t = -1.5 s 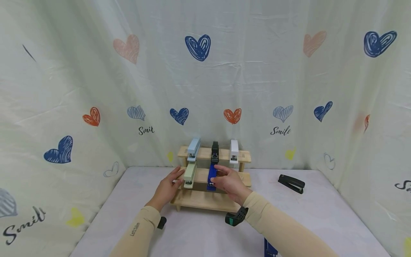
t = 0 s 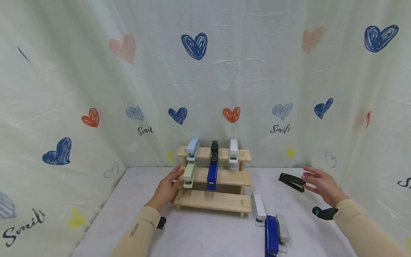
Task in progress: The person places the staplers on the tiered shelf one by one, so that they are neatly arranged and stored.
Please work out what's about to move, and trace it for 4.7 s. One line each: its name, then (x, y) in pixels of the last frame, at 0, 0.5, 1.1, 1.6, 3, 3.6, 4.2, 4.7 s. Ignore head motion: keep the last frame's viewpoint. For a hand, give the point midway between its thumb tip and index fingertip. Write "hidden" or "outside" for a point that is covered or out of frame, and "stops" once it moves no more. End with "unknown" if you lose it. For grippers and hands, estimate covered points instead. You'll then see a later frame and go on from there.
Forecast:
black stapler: (292, 182) (292, 182) (283, 183) (282, 182) (292, 193) (286, 194) (260, 183) (239, 180)
right hand: (303, 174) (304, 180) (290, 184) (285, 181) (295, 192) (289, 194) (263, 183) (239, 179)

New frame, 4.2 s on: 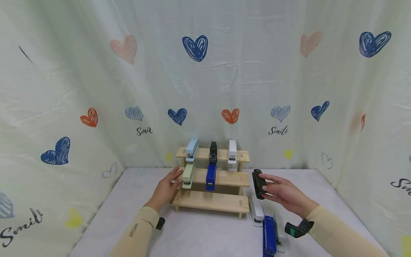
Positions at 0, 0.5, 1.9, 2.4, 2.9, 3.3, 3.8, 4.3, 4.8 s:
black stapler: (259, 183) (237, 181) (232, 176) stops
right hand: (261, 183) (237, 179) (231, 174) (231, 174) (239, 177) (266, 195) (287, 220) (280, 229) (278, 230)

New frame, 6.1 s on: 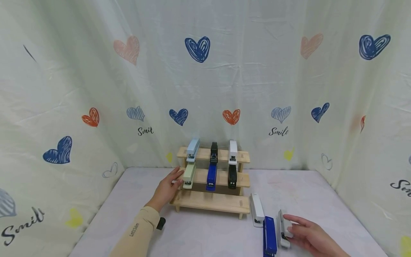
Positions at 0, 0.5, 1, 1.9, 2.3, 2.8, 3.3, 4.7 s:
gray stapler: (286, 228) (270, 215) (231, 214) (191, 207) (188, 206) (185, 204) stops
right hand: (285, 226) (270, 212) (229, 213) (187, 203) (183, 203) (181, 200) (181, 200) (270, 220)

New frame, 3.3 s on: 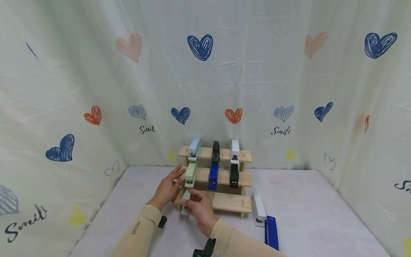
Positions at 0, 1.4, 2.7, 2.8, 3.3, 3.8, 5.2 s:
large blue stapler: (272, 234) (272, 234) (272, 236) (272, 236) (276, 234) (278, 233) (258, 215)
right hand: (182, 198) (272, 220) (270, 232) (270, 232) (276, 230) (278, 228) (257, 210)

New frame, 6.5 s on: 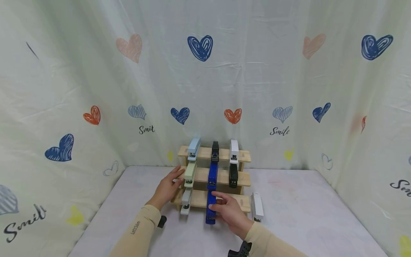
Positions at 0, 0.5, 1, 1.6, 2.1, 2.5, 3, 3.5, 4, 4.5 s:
right hand: (208, 203) (209, 205) (208, 204) (208, 203) (208, 203) (211, 203) (239, 197) (266, 201) (258, 206) (258, 206)

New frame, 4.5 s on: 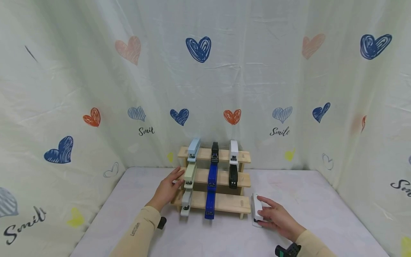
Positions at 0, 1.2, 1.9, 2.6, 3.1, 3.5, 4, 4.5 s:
white stapler: (257, 209) (260, 210) (265, 209) (264, 207) (247, 208) (235, 206) stops
right hand: (258, 207) (261, 208) (267, 208) (263, 206) (248, 207) (235, 204) (232, 201) (232, 200)

